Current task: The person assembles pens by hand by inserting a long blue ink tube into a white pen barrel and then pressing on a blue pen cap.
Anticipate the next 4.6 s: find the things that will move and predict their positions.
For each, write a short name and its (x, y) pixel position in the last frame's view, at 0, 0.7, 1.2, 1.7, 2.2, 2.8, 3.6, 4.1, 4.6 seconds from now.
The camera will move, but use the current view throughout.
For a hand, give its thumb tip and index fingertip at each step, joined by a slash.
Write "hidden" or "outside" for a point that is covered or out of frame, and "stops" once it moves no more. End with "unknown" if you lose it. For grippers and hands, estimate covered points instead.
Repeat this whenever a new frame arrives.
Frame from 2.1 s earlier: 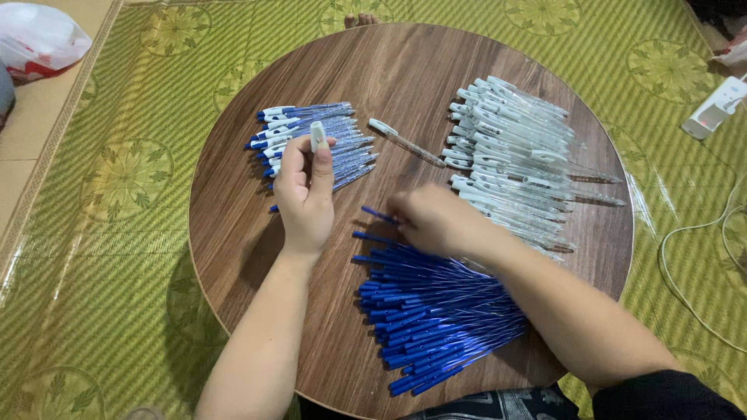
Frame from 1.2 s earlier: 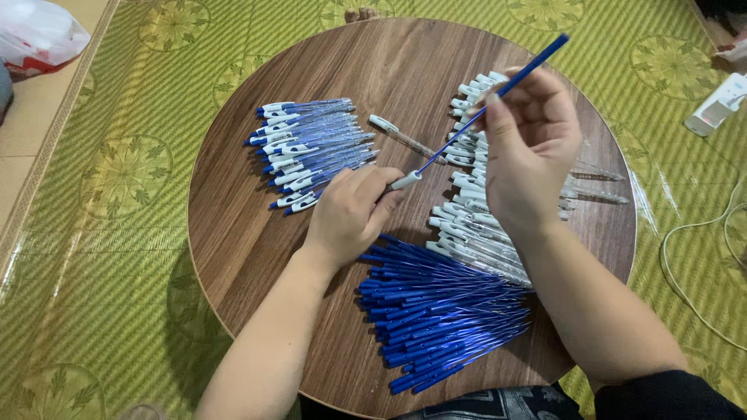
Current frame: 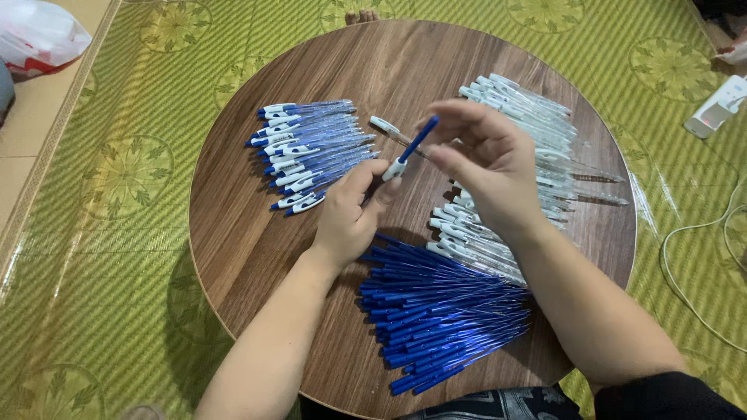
clear pen barrel with white clip: (381, 183) (381, 190) (379, 186) (395, 195) (393, 196) (392, 178) (396, 191) (395, 188) (393, 208)
blue ink tube with blue cap: (399, 162) (389, 184) (391, 178) (415, 168) (403, 187) (400, 173) (407, 182) (395, 188) (393, 208)
left hand: (397, 183)/(396, 179) (400, 187)/(401, 180) (398, 183)/(402, 174) (391, 189)/(415, 172) (393, 187)/(415, 167) (387, 183)/(398, 154) (397, 186)/(414, 184) (402, 184)/(412, 173) (397, 187)/(415, 188)
right hand: (426, 151)/(430, 112) (429, 154)/(428, 145) (433, 138)/(433, 131) (467, 112)/(461, 109) (443, 135)/(438, 131) (441, 131)/(449, 152) (449, 125)/(442, 127) (420, 149)/(430, 157) (420, 161)/(414, 160)

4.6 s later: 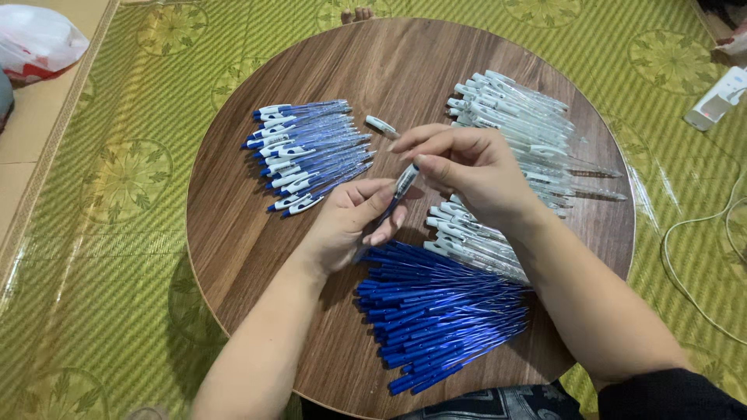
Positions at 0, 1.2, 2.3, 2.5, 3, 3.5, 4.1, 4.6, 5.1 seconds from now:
clear pen barrel with white clip: (389, 208) (383, 193) (393, 200) (397, 202) (401, 221) (391, 216) (403, 203) (409, 203) (374, 170)
blue ink tube with blue cap: (389, 208) (383, 193) (393, 200) (397, 202) (401, 221) (391, 216) (403, 203) (409, 203) (374, 170)
left hand: (392, 186)/(411, 187) (405, 189)/(389, 180) (412, 197)/(400, 193) (417, 200)/(402, 197) (416, 195)/(421, 205) (399, 181)/(410, 195) (415, 195)/(424, 174) (422, 203)/(424, 172) (375, 172)/(379, 142)
right hand: (414, 160)/(408, 159) (415, 150)/(411, 152) (413, 148)/(429, 190) (420, 147)/(426, 184) (428, 146)/(430, 181) (423, 151)/(426, 150) (427, 134)/(414, 132) (435, 138)/(434, 143) (467, 108)/(463, 87)

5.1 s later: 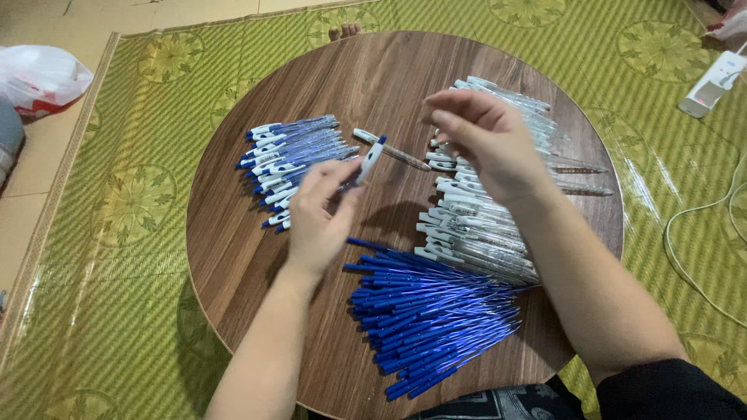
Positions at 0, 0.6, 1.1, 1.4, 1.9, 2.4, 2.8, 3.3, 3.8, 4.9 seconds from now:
clear pen barrel with white clip: (356, 181) (293, 173) (299, 181) hidden hidden hidden hidden hidden hidden hidden
blue ink tube with blue cap: (356, 181) (293, 173) (299, 181) hidden hidden hidden hidden hidden hidden hidden
clear pen barrel with white clip: hidden hidden hidden (476, 216) (394, 210) (340, 181) (337, 181) (402, 211) (377, 195) (389, 209)
thin blue ink tube: hidden hidden hidden hidden hidden hidden (459, 242) (445, 240) (445, 240) (467, 158)
blue pen cap: hidden hidden hidden hidden hidden hidden (428, 195) (538, 118) hidden (491, 120)
left hand: (358, 183)/(359, 154) (300, 163)/(286, 165) (294, 190)/(288, 179) (301, 182)/(299, 168) (400, 213)/(400, 192) (351, 182)/(348, 166) (346, 180)/(343, 165) (400, 220)/(413, 199) (382, 204)/(386, 188) (393, 219)/(399, 200)
right hand: (439, 117)/(434, 97) (477, 138)/(477, 123) (472, 206)/(476, 202) (465, 227)/(472, 218) (404, 214)/(394, 195) (412, 262)/(410, 247) (430, 196)/(413, 173) (548, 111)/(563, 93) (433, 197)/(424, 188) (487, 140)/(500, 128)

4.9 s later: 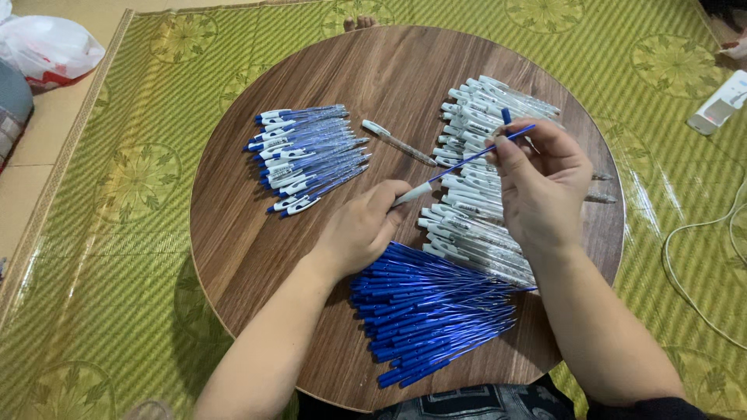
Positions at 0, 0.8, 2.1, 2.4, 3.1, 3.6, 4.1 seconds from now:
clear pen barrel with white clip: (398, 201) (396, 199) (402, 202) (398, 200) (407, 205) (415, 211) (421, 218)
thin blue ink tube: (481, 153) (477, 157) (404, 201) (398, 200) (407, 205) (416, 211) (421, 218)
blue pen cap: (507, 118) (498, 124) (450, 176) (439, 179) (450, 182) (446, 186) hidden
left hand: (402, 211)/(409, 192) (402, 208)/(408, 189) (409, 211)/(413, 193) (399, 209)/(406, 189) (416, 213)/(423, 193) (424, 212)/(434, 221) (438, 222)/(447, 208)
right hand: (502, 138)/(515, 126) (493, 146)/(505, 136) (459, 157)/(466, 144) (451, 167)/(440, 161) (462, 163)/(462, 169) (450, 172)/(439, 174) (446, 177)/(444, 195)

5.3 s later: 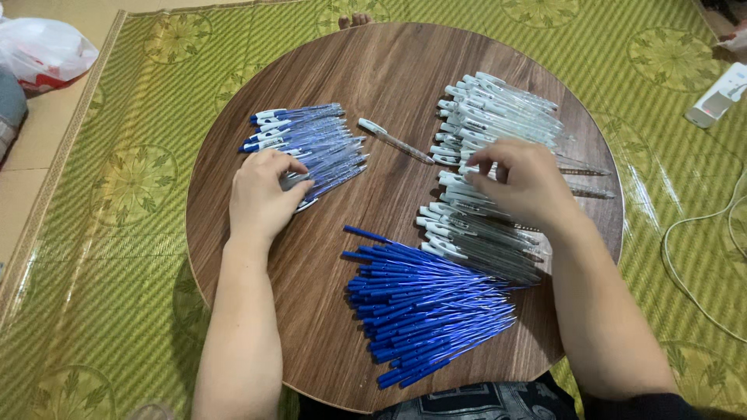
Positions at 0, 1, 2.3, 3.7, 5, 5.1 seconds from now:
clear pen barrel with white clip: (493, 175) (481, 184) (478, 171) (415, 209) (429, 189) (426, 192)
blue ink tube with blue cap: (403, 246) (403, 246) (364, 188) (405, 209) (424, 189) (423, 192)
left hand: (308, 183)/(304, 174) (373, 189)/(378, 172) (342, 192)/(339, 191) (386, 193)/(400, 145) (389, 188)/(386, 179) (388, 183)/(388, 178)
right hand: (473, 178)/(472, 165) (471, 182)/(471, 170) (478, 172)/(466, 161) (415, 204)/(424, 217) (426, 194)/(418, 176) (424, 196)/(416, 182)

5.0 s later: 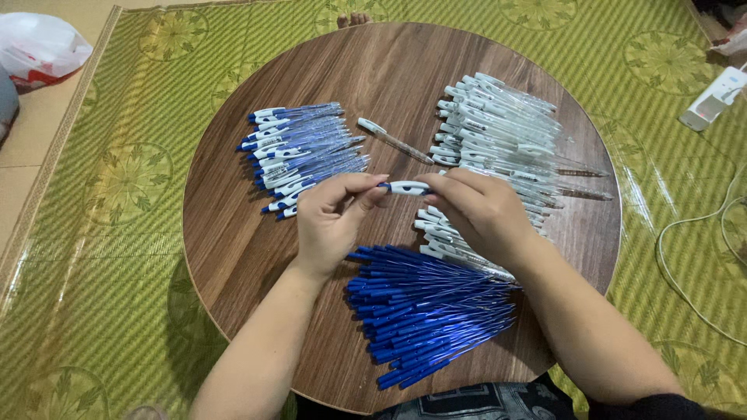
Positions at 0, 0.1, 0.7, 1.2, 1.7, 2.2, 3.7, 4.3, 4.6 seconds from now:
left hand: (390, 189)/(386, 180) (389, 184)/(389, 179) (376, 178)/(372, 203) (383, 181)/(385, 182) (380, 179)/(374, 203) (382, 179)/(372, 208) (241, 136)/(243, 150) (380, 224)/(388, 218) (391, 247)/(393, 241)
right hand: (427, 195)/(418, 177) (424, 198)/(416, 183) (420, 202)/(416, 185) (416, 197)/(410, 175) (422, 200)/(416, 183) (422, 202)/(416, 189) (456, 172)/(447, 144) (468, 205)/(476, 198) (466, 191)/(468, 175)

